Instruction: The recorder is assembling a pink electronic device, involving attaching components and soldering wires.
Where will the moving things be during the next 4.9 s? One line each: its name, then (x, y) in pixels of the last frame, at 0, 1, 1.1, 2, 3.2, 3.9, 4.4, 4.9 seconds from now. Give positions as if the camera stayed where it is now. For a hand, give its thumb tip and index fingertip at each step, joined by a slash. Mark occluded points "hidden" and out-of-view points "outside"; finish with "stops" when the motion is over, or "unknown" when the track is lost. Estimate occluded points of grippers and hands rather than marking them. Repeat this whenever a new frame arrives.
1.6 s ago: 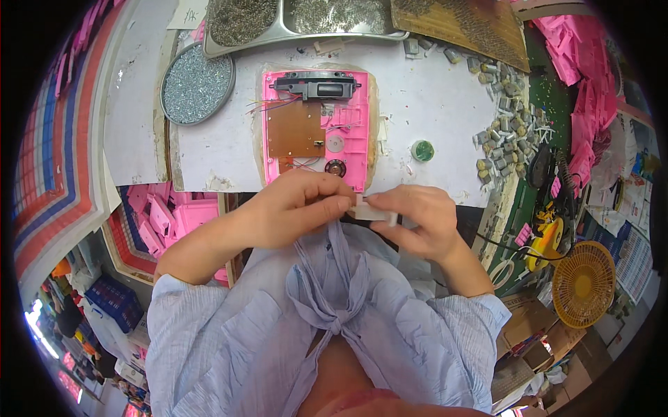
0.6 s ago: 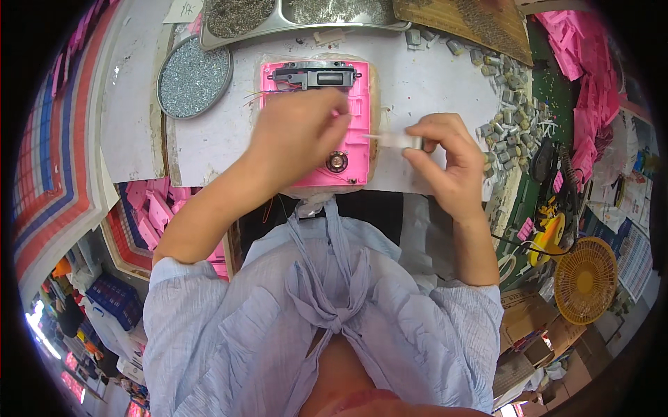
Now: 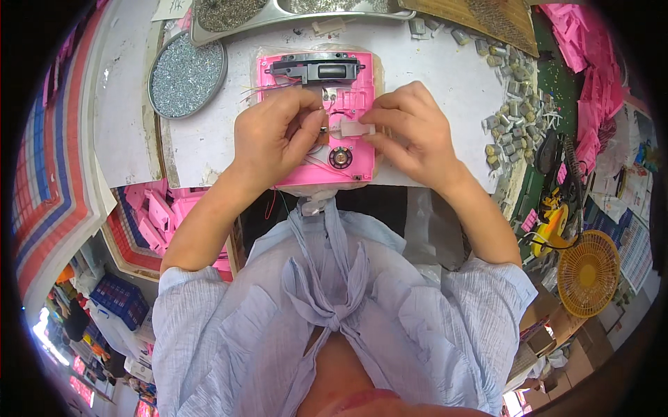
small metal motor: (417, 27) (414, 47) (399, 64) (501, 147) (446, 137) (375, 162) (376, 164) (364, 167)
left hand: (321, 116)/(317, 108) (342, 99)/(337, 78) (379, 85)/(366, 75) (468, 8)/(466, 4) (348, 183)/(355, 175) (359, 180)/(355, 158) (357, 181)/(355, 162) (341, 173)/(342, 165)
right hand: (371, 139)/(367, 122) (403, 53)/(420, 52) (390, 83)/(406, 72) (471, 161)/(473, 122) (442, 139)/(439, 116) (381, 179)/(370, 136) (381, 181)/(372, 139) (358, 176)/(357, 148)

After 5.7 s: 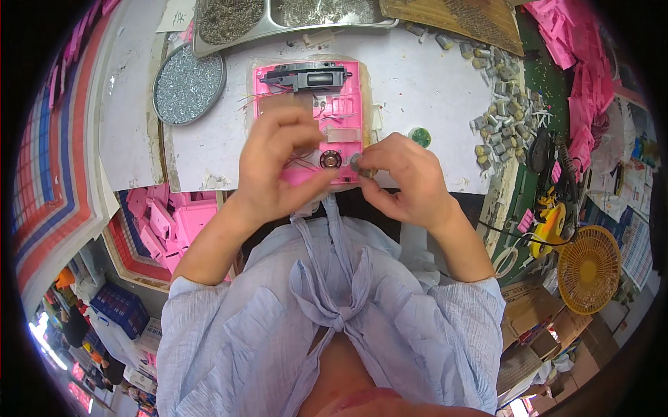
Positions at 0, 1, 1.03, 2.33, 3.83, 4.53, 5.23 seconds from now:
small metal motor: (360, 165) (347, 107) (347, 107) hidden (343, 109) stops
black soldering iron: (567, 169) (567, 169) (567, 169) (567, 169) (567, 169) (567, 169) (568, 193)
left hand: (330, 164)/(322, 137) (269, 105)/(255, 80) (268, 106)/(256, 82) (278, 130)/(270, 129) (246, 115)/(234, 101) (329, 105)/(331, 96) (336, 110)/(335, 102)
right hand: (363, 178)/(362, 162) (352, 116)/(352, 99) (353, 117)/(353, 99) (331, 100)/(316, 71) (348, 109)/(345, 98) (343, 106)/(353, 94) (574, 194)/(566, 191)

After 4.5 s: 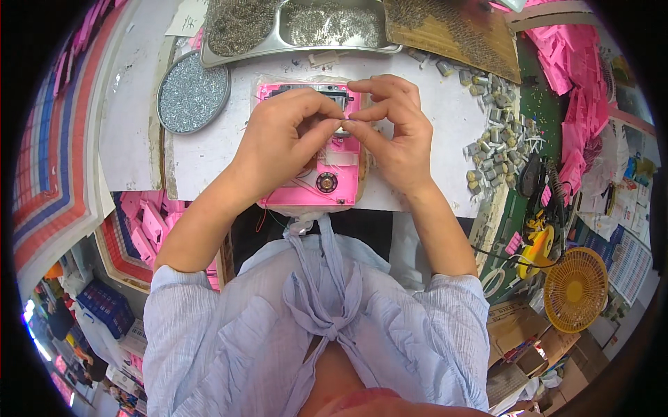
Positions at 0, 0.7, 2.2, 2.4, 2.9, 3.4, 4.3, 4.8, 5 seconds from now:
black soldering iron: (556, 195) (557, 218) (445, 166) (436, 167) (429, 165) (428, 165) (442, 168) (436, 171) (432, 173)
left hand: (332, 127)/(334, 118) (338, 132)/(338, 125) (332, 130)/(331, 120) (334, 129)/(333, 121) (333, 129)/(334, 121) (333, 129)/(334, 121) (333, 135)/(336, 128) stops
right hand: (345, 128)/(355, 118) (563, 218)/(555, 216) (425, 175)/(439, 156) (415, 171)/(428, 152) (406, 169)/(415, 152) (405, 169)/(415, 152) (420, 171)/(430, 153) (411, 176)/(423, 159) (407, 178)/(417, 161)

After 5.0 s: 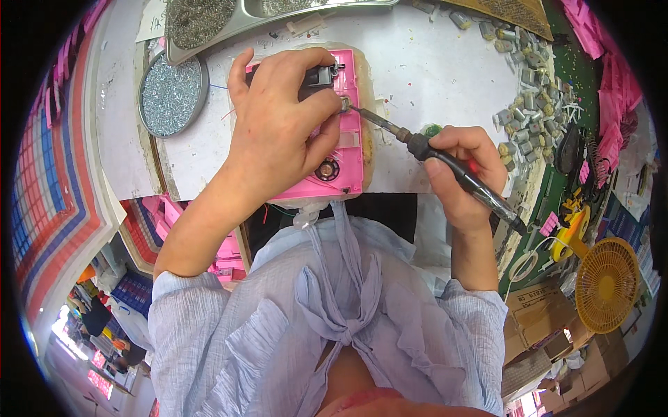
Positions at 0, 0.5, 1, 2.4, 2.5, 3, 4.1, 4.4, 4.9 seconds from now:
black soldering iron: (448, 165) (446, 165) (453, 165) (451, 128) (445, 116) (344, 67) (398, 152) (392, 148) (393, 154)
left hand: (327, 120)/(327, 109) (327, 117)/(328, 107) (327, 118)/(328, 108) (260, 98)/(254, 91) (271, 99)/(266, 91) (286, 97)/(288, 92) (283, 104)/(271, 100) stops
right hand: (423, 160)/(434, 138) (420, 162)/(431, 141) (429, 161)/(441, 139) (426, 138)/(442, 101) (419, 127)/(433, 87) (296, 89)/(299, 20) (372, 149)/(371, 124) (368, 145)/(365, 123) (371, 151)/(367, 129)

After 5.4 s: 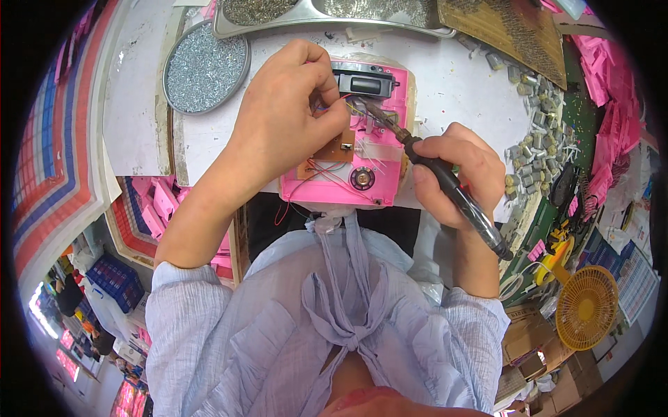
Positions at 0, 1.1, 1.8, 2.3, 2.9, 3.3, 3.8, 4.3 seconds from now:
black soldering iron: (438, 170) (433, 164) (434, 165) (449, 177) (477, 188) (490, 191) (414, 132) (466, 204)
left hand: (335, 104)/(322, 100) (339, 104)/(324, 102) (339, 105)/(324, 101) (338, 103)/(323, 101) (351, 146)/(360, 137) (364, 146)/(365, 139) (365, 143)/(361, 136) (348, 161)/(355, 154)
right hand: (418, 165)/(422, 144) (410, 157)/(412, 136) (411, 158)/(414, 138) (426, 172)/(436, 151) (453, 179)/(467, 158) (469, 183)/(485, 162) (384, 140)/(402, 100) (450, 203)/(445, 187)

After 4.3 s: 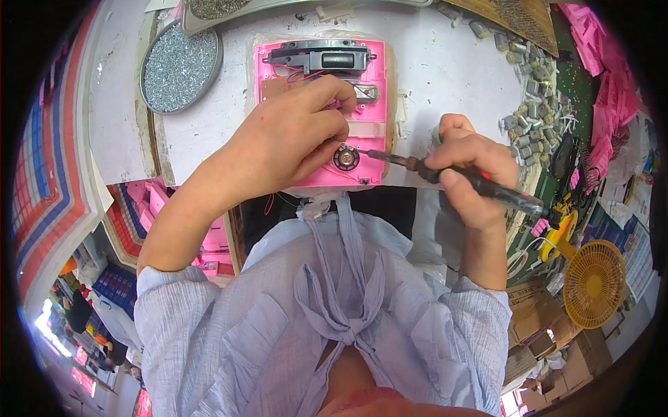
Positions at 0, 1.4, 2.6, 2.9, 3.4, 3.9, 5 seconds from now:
black soldering iron: (459, 176) (462, 172) (437, 173) (462, 194) (592, 242) (583, 194) (589, 190)
left hand: (330, 142)/(336, 134) (330, 144)/(336, 134) (330, 153)/(336, 140) (330, 154)/(335, 141) (317, 144)/(327, 138) (304, 143)/(315, 120) (308, 174)/(329, 155)
right hand: (442, 177)/(435, 159) (444, 171)/(439, 151) (415, 172)/(411, 157) (439, 189)/(441, 171) (598, 253)/(596, 253) (586, 202)/(580, 191) (374, 96)/(388, 98)

